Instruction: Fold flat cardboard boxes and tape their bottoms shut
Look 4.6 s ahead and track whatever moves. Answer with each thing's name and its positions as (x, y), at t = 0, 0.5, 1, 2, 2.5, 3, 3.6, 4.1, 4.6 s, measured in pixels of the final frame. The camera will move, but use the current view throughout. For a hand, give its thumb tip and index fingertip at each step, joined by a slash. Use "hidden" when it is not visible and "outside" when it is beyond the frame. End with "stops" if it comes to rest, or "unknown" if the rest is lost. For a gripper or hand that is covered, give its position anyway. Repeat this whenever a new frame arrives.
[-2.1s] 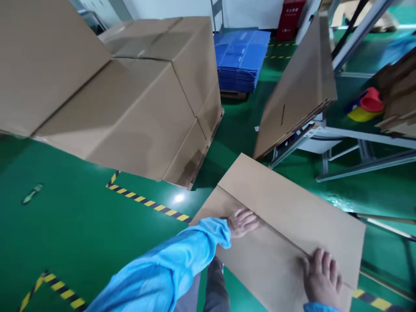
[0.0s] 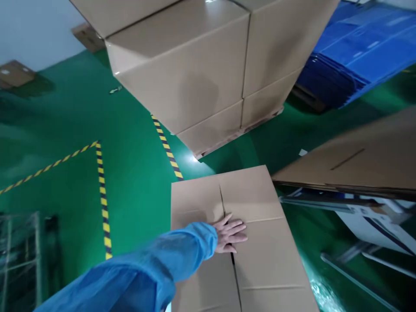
brown cardboard box: (234, 247) (223, 235) (210, 221) (240, 239) (238, 263) (224, 230) (236, 252) (239, 265) (241, 278)
red and blue tape dispenser: hidden (227, 195) (214, 188) (218, 214) (218, 213) (236, 295) outside outside outside

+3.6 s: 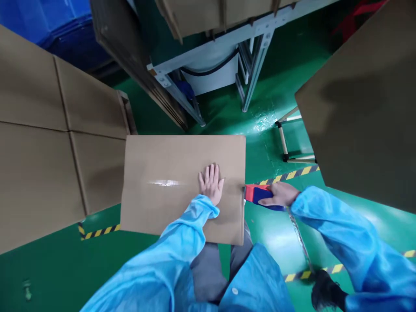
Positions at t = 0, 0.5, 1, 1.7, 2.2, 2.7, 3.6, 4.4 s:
brown cardboard box: (184, 186) (190, 187) (185, 190) (191, 189) (191, 189) (191, 189) (196, 184) (192, 188)
red and blue tape dispenser: (263, 196) (267, 194) (276, 212) (244, 221) (243, 211) (243, 273) outside outside
left hand: (224, 182)/(219, 169) (234, 190)/(239, 186) (271, 201)/(265, 201) (246, 118)/(245, 120) (242, 130)/(243, 126) (245, 132)/(240, 132) (225, 204)/(228, 189) (226, 203)/(231, 189)
right hand: (261, 204)/(273, 202) (263, 198)/(271, 196) (272, 211)/(273, 215) (238, 218)/(237, 222) (238, 208)/(236, 217) (239, 277)/(236, 277) outside outside/(234, 309)

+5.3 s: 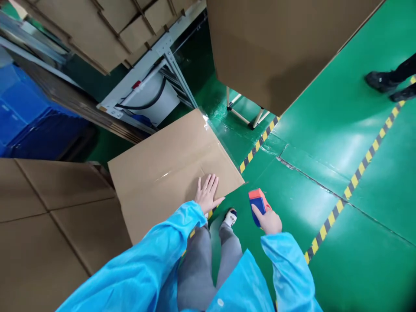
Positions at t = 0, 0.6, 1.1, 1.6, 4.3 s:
brown cardboard box: (174, 176) (185, 177) (185, 177) (185, 177) (179, 190)
red and blue tape dispenser: (259, 206) (136, 239) (101, 240) (71, 240) (96, 86)
left hand: (224, 197)/(219, 179) (143, 215)/(154, 214) (104, 156)/(104, 156) (123, 165)/(123, 162) (139, 246)/(143, 249)
right hand: (253, 206)/(259, 214) (152, 242)/(166, 239) unknown

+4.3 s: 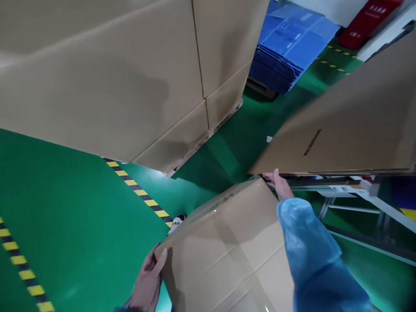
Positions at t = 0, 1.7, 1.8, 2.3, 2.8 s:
brown cardboard box: (231, 260) (246, 283) (242, 274) (256, 297) outside
left hand: (170, 250)/(164, 240) (202, 218)/(203, 204) (236, 220)/(238, 205) outside outside
right hand: (279, 168)/(268, 177) (196, 238)/(199, 227) outside/(237, 310) outside outside

